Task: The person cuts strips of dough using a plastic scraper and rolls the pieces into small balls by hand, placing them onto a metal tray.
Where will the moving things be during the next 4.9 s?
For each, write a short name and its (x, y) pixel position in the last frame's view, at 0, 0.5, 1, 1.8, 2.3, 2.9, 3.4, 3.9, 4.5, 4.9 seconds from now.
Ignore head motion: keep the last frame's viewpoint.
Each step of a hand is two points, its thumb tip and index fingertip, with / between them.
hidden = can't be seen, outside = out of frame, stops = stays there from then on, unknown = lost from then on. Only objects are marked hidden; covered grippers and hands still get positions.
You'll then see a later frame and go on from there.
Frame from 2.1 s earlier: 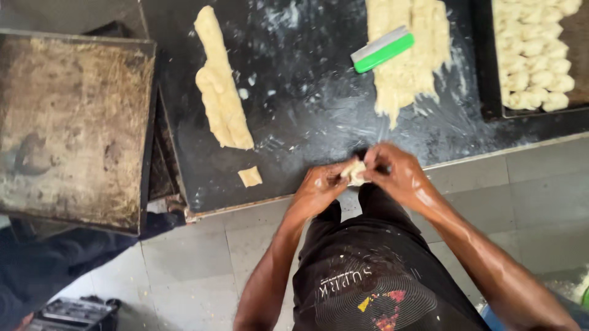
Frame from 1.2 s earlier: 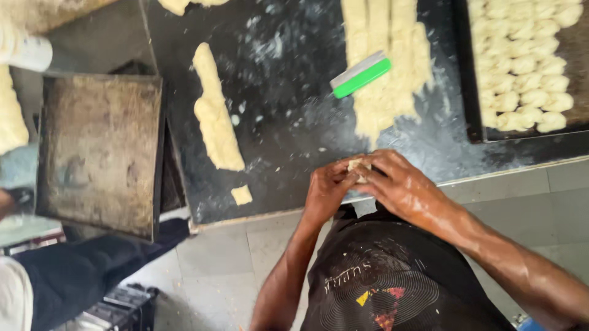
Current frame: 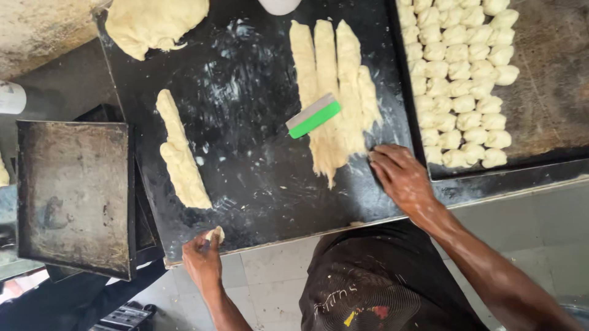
green plastic dough scraper: (313, 116) (313, 116) (313, 116) (313, 116) (313, 116) (313, 116) (328, 110) (236, 137) stops
long dough strip: (309, 92) (309, 92) (309, 92) (309, 92) (309, 92) (309, 92) (309, 92) (323, 108) (333, 166) (340, 208)
small dough piece: (215, 235) (289, 215) (304, 230) (298, 210) (385, 198) (506, 88) hidden hidden hidden hidden
tiny dough scrap: hidden hidden hidden (287, 190) (305, 161) stops
left hand: (215, 233)/(200, 237) (287, 224)/(291, 205) (301, 235)/(309, 215) (296, 220)/(295, 205) (371, 209)/(383, 199) (313, 106)/(293, 98) (329, 111)/(305, 98) (275, 111)/(254, 101) (332, 168)/(310, 117) (269, 209)/(279, 193)
right hand: (378, 158)/(376, 150) (377, 204)/(377, 199) (305, 241)/(295, 229) (300, 244)/(288, 212) (394, 208)/(393, 192) (497, 130)/(561, 70) (392, 97)/(393, 62) (289, 69)/(308, 34) (331, 182)/(333, 151) (398, 238)/(363, 221)

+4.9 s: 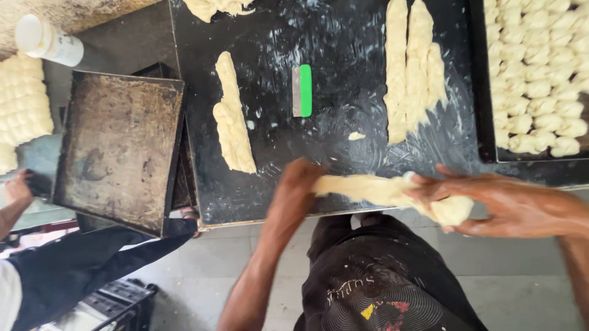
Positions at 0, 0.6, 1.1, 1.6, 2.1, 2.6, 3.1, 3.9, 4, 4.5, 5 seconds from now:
green plastic dough scraper: (302, 90) (302, 90) (302, 90) (302, 90) (302, 90) (277, 94) (252, 153) (254, 168) (262, 174) (327, 161) (372, 162)
long dough strip: (391, 190) (339, 195) (363, 194) (348, 213) (318, 209) (314, 190) stops
small dough piece: hidden hidden hidden hidden hidden hidden hidden (215, 192) (221, 200) (236, 204) (233, 206)
left hand: (312, 186)/(327, 169) (394, 192)/(401, 160) (350, 200)/(344, 185) (295, 216)/(292, 202) (257, 217)/(263, 202) (264, 220)/(260, 199) (264, 221)/(242, 189) (222, 197)/(228, 187) (230, 204)/(232, 189) (250, 211)/(245, 196) (268, 213)/(269, 192)
right hand: (448, 228)/(415, 204) (418, 194)/(411, 183) (395, 227)/(424, 171) (301, 249)/(323, 200) (261, 257)/(273, 202) (286, 120)/(298, 97) (268, 150)/(267, 132) (272, 178)/(270, 160) (281, 173)/(281, 156) (331, 170)/(333, 153) (375, 168)/(383, 150)

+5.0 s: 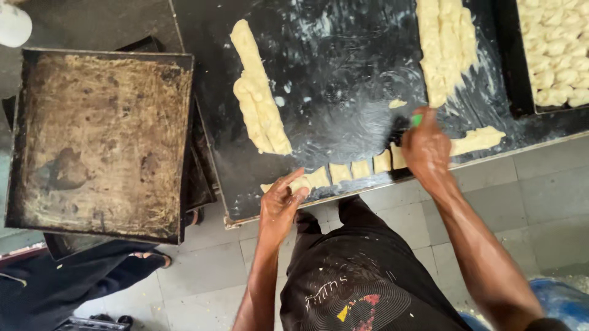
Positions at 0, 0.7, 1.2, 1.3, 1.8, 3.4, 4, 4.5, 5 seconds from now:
green plastic dough scraper: (416, 121) (501, 108) (481, 86) (469, 44) (424, 30) stops
small dough piece: hidden (351, 169) (364, 163) (364, 150) (370, 152) (573, 82) hidden hidden hidden
small dough piece: hidden hidden hidden (518, 119) (508, 159) hidden hidden hidden hidden
small dough piece: hidden (484, 140) (484, 140) (484, 140) (484, 140) (484, 140) (468, 136) (346, 103) (378, 134)
left hand: (306, 193)/(300, 171) (359, 173)/(353, 150) (367, 159)/(359, 136) (367, 160)/(360, 140) (372, 156)/(372, 143) (493, 101)/(515, 82) (438, 141)/(450, 131) (346, 98)/(342, 84) (379, 141)/(376, 111)
right hand: (410, 129)/(419, 110) (486, 109)/(503, 86) (489, 87)/(508, 51) (482, 64)/(507, 21) (481, 173)/(476, 161) (586, 82)/(588, 78) (454, 155)/(462, 146) (355, 134)/(344, 122) (384, 138)/(379, 117)

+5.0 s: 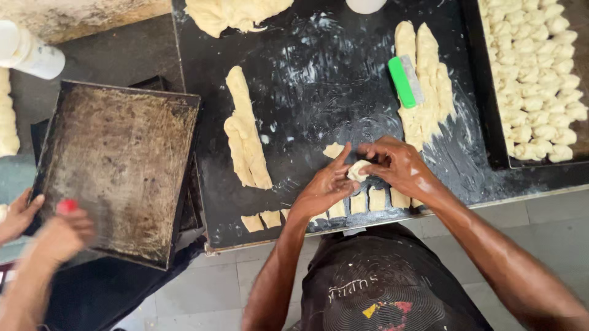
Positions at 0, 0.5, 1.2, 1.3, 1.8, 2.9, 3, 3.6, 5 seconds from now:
small dough piece: (359, 171) (385, 171) (534, 151) (562, 147) outside outside outside outside hidden
small dough piece: hidden hidden (440, 186) (440, 186) (416, 182) (371, 194) (366, 193) (421, 263) hidden
small dough piece: hidden hidden hidden hidden hidden hidden hidden (378, 206) (368, 181)
left hand: (360, 178)/(360, 150) (380, 184)/(386, 173) (486, 151)/(502, 131) (480, 140)/(496, 121) (402, 200)/(410, 188) (372, 196)/(379, 180) (362, 190)/(374, 180) (380, 191)/(379, 182) (358, 184)/(361, 175)
right hand: (366, 176)/(363, 156) (393, 188)/(390, 160) (545, 154)/(540, 154) (573, 146)/(568, 147) (456, 197)/(459, 189) (379, 204)/(376, 191) (383, 205)/(375, 194) (422, 248)/(410, 241) (379, 158)/(374, 152)

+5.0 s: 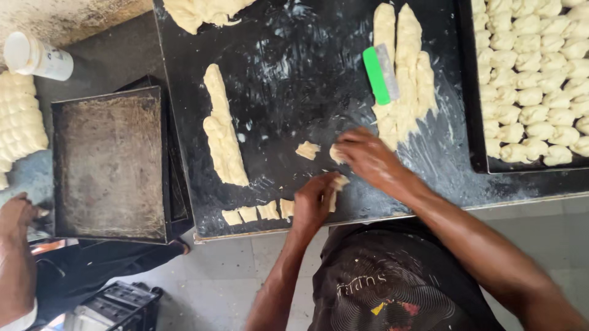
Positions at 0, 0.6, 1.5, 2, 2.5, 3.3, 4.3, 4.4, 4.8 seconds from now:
small dough piece: (340, 182) (326, 198) (339, 198) (393, 172) outside hidden hidden hidden hidden
small dough piece: hidden hidden hidden hidden hidden hidden (297, 191) (311, 202) (317, 188)
left hand: (327, 187)/(331, 177) (322, 207)/(327, 184) (331, 203)/(335, 186) (375, 174)/(387, 168) (398, 96)/(407, 97) (306, 206)/(314, 194) (296, 196)/(301, 183) (308, 199)/(314, 183) (319, 199)/(330, 179)
right hand: (349, 159)/(345, 152) (330, 207)/(329, 183) (341, 208)/(335, 203) (391, 202)/(386, 177) outside (391, 106)/(386, 112) (350, 167)/(343, 156) (322, 200)/(316, 187) (336, 209)/(322, 196)

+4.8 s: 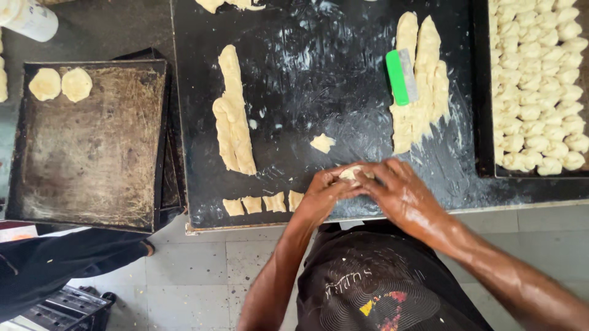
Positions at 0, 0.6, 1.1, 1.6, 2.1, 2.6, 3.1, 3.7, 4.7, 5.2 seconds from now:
small dough piece: (352, 175) (381, 161) (537, 83) hidden hidden hidden hidden hidden hidden hidden
small dough piece: hidden (329, 194) (329, 194) (329, 194) (307, 178) (344, 190) (354, 195) (361, 173) (521, 99) hidden
left hand: (352, 185)/(363, 168) (383, 165)/(384, 152) (440, 122)/(449, 110) (292, 200)/(291, 183) (297, 185)/(301, 178) (339, 192)/(335, 161) (353, 198)/(362, 186) (363, 186)/(358, 172) (505, 124)/(497, 100) (298, 140)/(297, 133)
right hand: (371, 195)/(360, 182) (391, 183)/(382, 164) (549, 80)/(529, 84) (499, 61)/(497, 52) (320, 156)/(318, 147) (357, 188)/(351, 168) (365, 203)/(366, 198) (399, 168)/(393, 159) (528, 109)/(521, 102) (548, 43)/(546, 39)

